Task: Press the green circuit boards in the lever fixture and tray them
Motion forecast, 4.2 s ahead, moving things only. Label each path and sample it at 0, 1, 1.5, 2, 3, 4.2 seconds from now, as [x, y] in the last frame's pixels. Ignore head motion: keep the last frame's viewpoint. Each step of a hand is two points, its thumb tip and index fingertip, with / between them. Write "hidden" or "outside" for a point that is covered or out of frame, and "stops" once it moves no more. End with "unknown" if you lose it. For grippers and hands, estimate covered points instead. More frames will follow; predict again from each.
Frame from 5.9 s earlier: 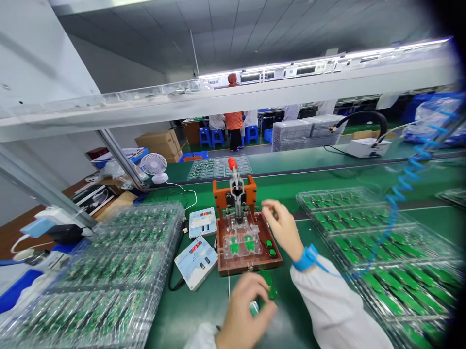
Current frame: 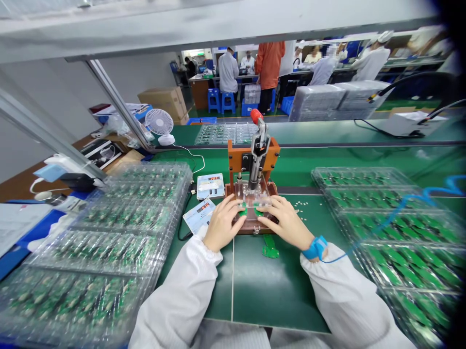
red-handled fixture lever: [256, 116] [262, 100] [268, 167] [262, 176] stops
left hand: [244, 216]/[246, 211] [261, 242]/[263, 240] [273, 257]/[272, 252] [274, 255]/[273, 249] [219, 220]/[215, 191] [211, 228]/[210, 194]
right hand: [259, 217]/[256, 211] [260, 75]/[245, 85] [273, 178]/[254, 157] [256, 204]/[255, 192] [261, 203]/[259, 187] [260, 202]/[259, 186]

